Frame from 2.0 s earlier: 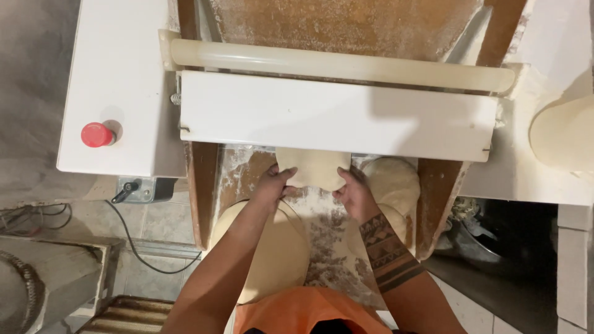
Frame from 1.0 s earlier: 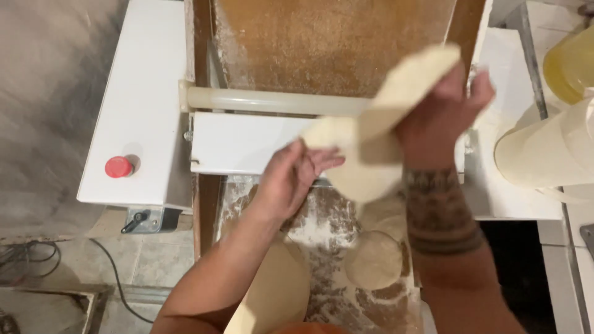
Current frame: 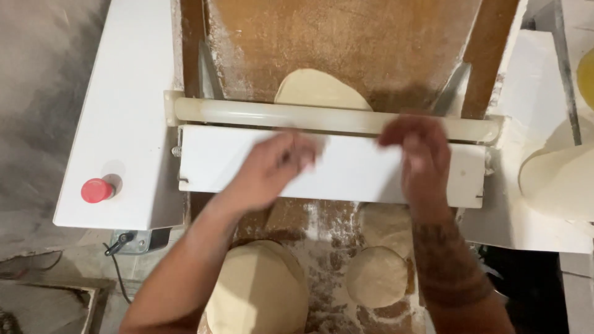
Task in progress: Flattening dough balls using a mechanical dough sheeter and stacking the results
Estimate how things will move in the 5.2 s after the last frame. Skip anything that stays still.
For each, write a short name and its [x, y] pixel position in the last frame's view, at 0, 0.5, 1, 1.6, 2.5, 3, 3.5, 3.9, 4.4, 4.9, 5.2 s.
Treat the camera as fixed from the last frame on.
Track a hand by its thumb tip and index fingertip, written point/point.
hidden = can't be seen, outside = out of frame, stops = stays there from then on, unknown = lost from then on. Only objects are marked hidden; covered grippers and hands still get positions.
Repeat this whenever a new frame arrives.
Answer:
flattened dough round: [320, 95] [310, 200] [324, 240] [386, 314] [344, 300] stops
pale dough piece: [376, 276] [376, 276] [376, 276] [376, 276] [380, 256] [432, 264] [378, 115] [311, 66] [313, 154] [314, 198] [304, 213]
left hand: [304, 159]/[315, 156] [274, 186]/[277, 180] [300, 243]/[285, 257] [339, 285]/[342, 285] [316, 294]/[320, 287] [322, 287]/[324, 272] [337, 134]/[323, 96] [294, 241]/[303, 215] [287, 187]/[283, 186] [290, 187]/[281, 189] [280, 222]/[277, 224]
right hand: [397, 144]/[389, 139] [368, 176]/[352, 171] [381, 235]/[362, 227] [480, 313]/[454, 305] [380, 260]/[397, 258] [437, 263]/[439, 257] [431, 107]/[443, 92] [363, 223]/[354, 205] [351, 181]/[345, 177] [329, 185]/[327, 186] [333, 220]/[342, 220]

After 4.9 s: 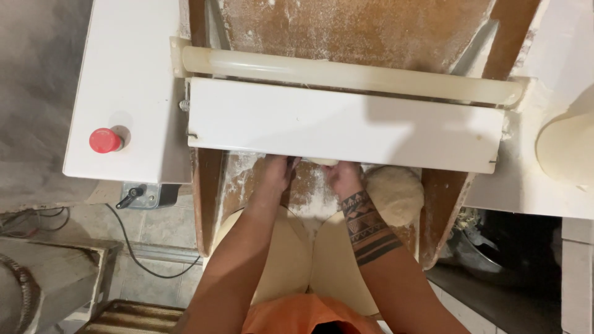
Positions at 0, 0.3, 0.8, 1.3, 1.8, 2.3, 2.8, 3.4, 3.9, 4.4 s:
pale dough piece: [321, 161] [311, 175] [326, 200] outside outside [322, 51] [325, 168] [354, 242] [373, 276] [353, 274]
left hand: [297, 148]/[288, 151] [287, 182]/[284, 185] [296, 200]/[297, 195] [276, 9]/outside [297, 36]/[299, 11] [296, 169]/[300, 158] [287, 155]/[286, 155] [299, 212]/[302, 203] [326, 263]/[318, 243] [282, 258]/[285, 251]
right hand: [337, 149]/[334, 151] [339, 184]/[347, 184] [376, 193]/[363, 216] outside [356, 35]/[356, 4] [348, 173]/[336, 169] [382, 155]/[369, 155] [421, 227]/[404, 223] [418, 275]/[416, 262] [391, 196]/[397, 185]

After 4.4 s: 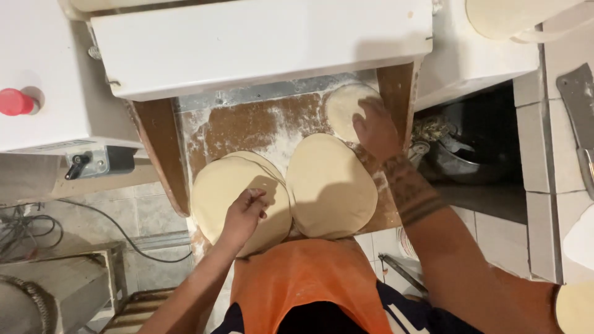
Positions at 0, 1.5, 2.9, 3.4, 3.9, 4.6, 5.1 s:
pale dough piece: [351, 111] outside [274, 123] [276, 142] outside outside [255, 18]
left hand: [262, 199]/[264, 194] [250, 150]/[254, 147] [267, 163]/[265, 154] [272, 160]/[266, 173] outside outside [250, 100]/[253, 104]
right hand: [354, 115]/[359, 103] [285, 129]/[273, 123] [330, 149]/[330, 151] [359, 132]/[346, 134] outside outside [329, 90]/[317, 89]

